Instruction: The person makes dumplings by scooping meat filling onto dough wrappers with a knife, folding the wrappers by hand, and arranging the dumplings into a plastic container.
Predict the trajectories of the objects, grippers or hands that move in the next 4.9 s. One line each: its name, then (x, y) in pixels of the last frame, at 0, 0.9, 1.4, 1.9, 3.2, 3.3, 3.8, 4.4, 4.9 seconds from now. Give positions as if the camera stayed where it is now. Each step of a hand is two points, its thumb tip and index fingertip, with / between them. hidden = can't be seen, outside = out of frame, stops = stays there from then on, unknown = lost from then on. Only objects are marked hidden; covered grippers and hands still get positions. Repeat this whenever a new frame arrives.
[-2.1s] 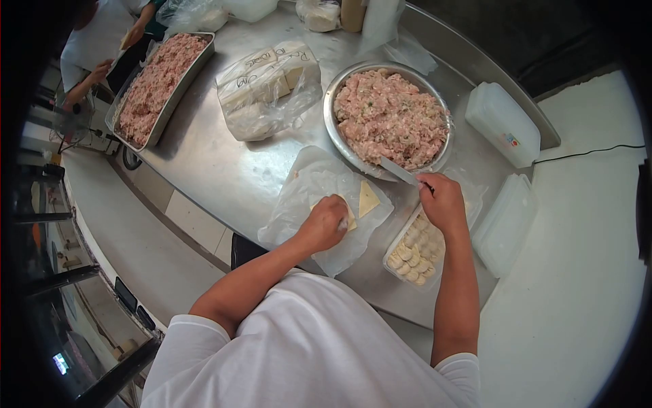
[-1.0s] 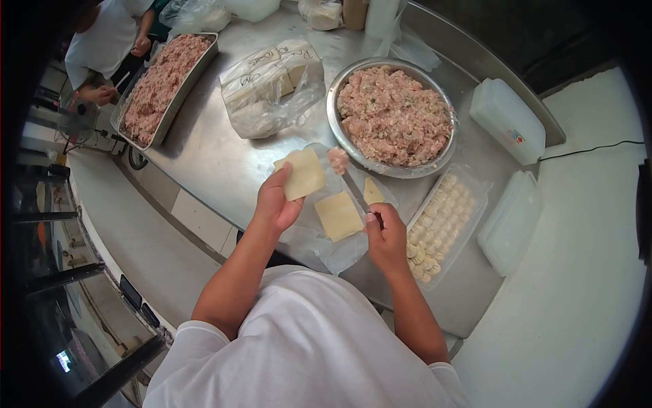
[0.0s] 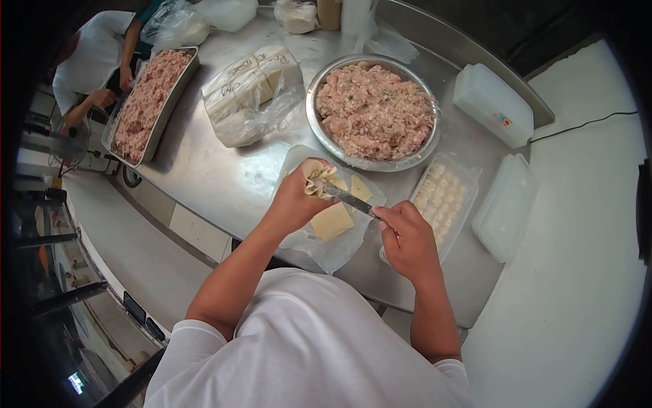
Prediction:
metal table knife: (354, 202) (463, 258) (462, 271) (451, 214) (374, 179) (363, 184) (373, 154) (361, 192) (364, 200)
yellow dumpling wrapper: (320, 180) (422, 259) (435, 250) hidden hidden hidden hidden hidden hidden
yellow dumpling wrapper: (331, 220) (331, 220) (331, 220) (331, 220) (338, 177) (336, 175) (324, 167) (318, 171) (328, 179)
left hand: (332, 188)/(331, 166) (420, 263)/(432, 249) (431, 250)/(440, 246) (396, 234)/(403, 220) (322, 157)/(335, 155) (321, 158)/(334, 156) (304, 151)/(317, 148) (298, 157)/(314, 153) (341, 185)/(339, 164)
right hand: (387, 224)/(379, 208) (425, 258)/(426, 253) (432, 273)/(441, 269) (449, 242)/(455, 227) (400, 192)/(388, 182) (395, 199)/(383, 190) (400, 165)/(389, 157) (389, 215)/(381, 201) (401, 222)/(392, 208)

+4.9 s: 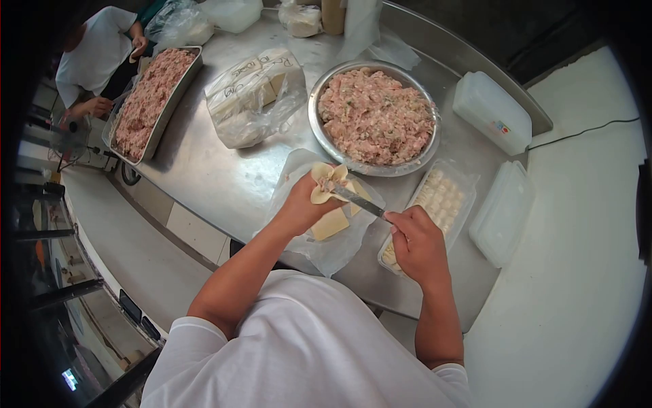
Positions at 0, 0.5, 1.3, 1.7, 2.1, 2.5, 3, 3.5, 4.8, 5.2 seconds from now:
metal table knife: (365, 204) (431, 231) (464, 281) (463, 273) (436, 212) (410, 186) (375, 155) (383, 170) (379, 160) (391, 178)
yellow dumpling wrapper: (329, 183) (367, 200) (422, 247) (419, 251) hidden hidden hidden hidden hidden hidden
yellow dumpling wrapper: (329, 222) (329, 222) (329, 222) (329, 222) (329, 222) (329, 222) (329, 222) (329, 222) (335, 210) (333, 207)
left hand: (341, 189)/(340, 168) (395, 200)/(388, 204) (425, 250)/(431, 245) (418, 249)/(429, 246) (345, 223)/(352, 210) (336, 229)/(338, 219) (335, 228)/(339, 221) (336, 228)/(338, 220) (336, 224)/(339, 219) (331, 213)/(333, 208)
right hand: (401, 226)/(392, 212) (396, 245)/(398, 244) (434, 274)/(439, 271) (433, 270)/(440, 267) (443, 234)/(442, 215) (398, 139)/(391, 133) (405, 163)/(393, 155) (413, 183)/(402, 174) (409, 171)/(401, 163) (412, 184)/(409, 177)

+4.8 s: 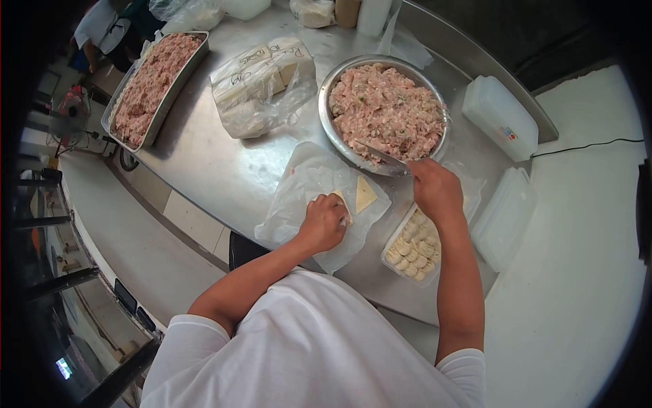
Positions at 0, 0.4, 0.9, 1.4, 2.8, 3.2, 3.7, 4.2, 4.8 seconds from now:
metal table knife: (389, 159) (400, 178) (356, 191) (346, 200) (363, 194) (385, 228) (444, 254) (459, 269) (443, 224)
yellow dumpling wrapper: (341, 207) (340, 205) (330, 202) (315, 180) (330, 168) (353, 207) (421, 253) (423, 247) hidden
left hand: (341, 221)/(344, 217) (337, 210)/(338, 205) (316, 197)/(322, 196) (295, 160)/(314, 155) (306, 148)/(330, 142) (357, 210)/(360, 199) (424, 245)/(426, 244) (413, 244)/(424, 241) (383, 228)/(394, 215)
right hand: (419, 173)/(412, 164) (421, 185)/(418, 178) (352, 213)/(360, 208) (378, 224)/(371, 211) (396, 220)/(392, 207) (418, 251)/(411, 241) (414, 259)/(412, 251) (429, 272)/(432, 266) (446, 253)/(447, 241)

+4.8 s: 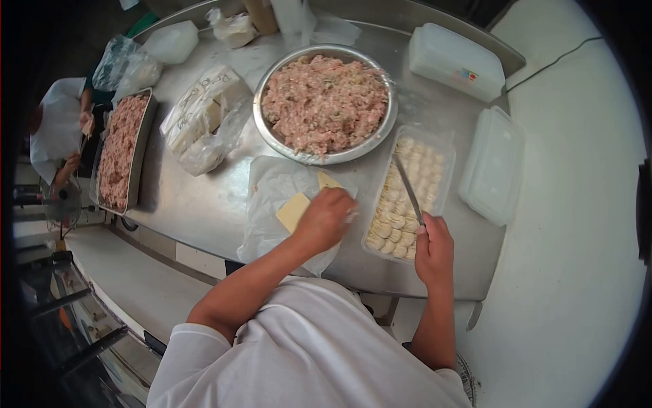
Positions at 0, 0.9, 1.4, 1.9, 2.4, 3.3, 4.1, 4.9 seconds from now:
metal table knife: (411, 194) (344, 151) (344, 150) (325, 178) (334, 162) (329, 151) (311, 186) (424, 224)
yellow dumpling wrapper: (293, 212) (268, 197) (299, 184) (302, 178) (294, 176) (284, 178) (265, 180) (366, 215)
left hand: (349, 217)/(355, 201) (251, 192)/(252, 189) (284, 169)/(295, 165) (280, 170)/(296, 165) (273, 165)/(288, 158) (267, 168)/(278, 162) (240, 170)/(259, 157) (389, 216)/(381, 218)
right hand: (422, 224)/(421, 211) (376, 154)/(362, 147) (371, 150)/(361, 145) (364, 182)/(350, 176) (364, 168)/(349, 161) (363, 154)/(349, 145) (354, 202)/(340, 188) (384, 246)/(386, 243)

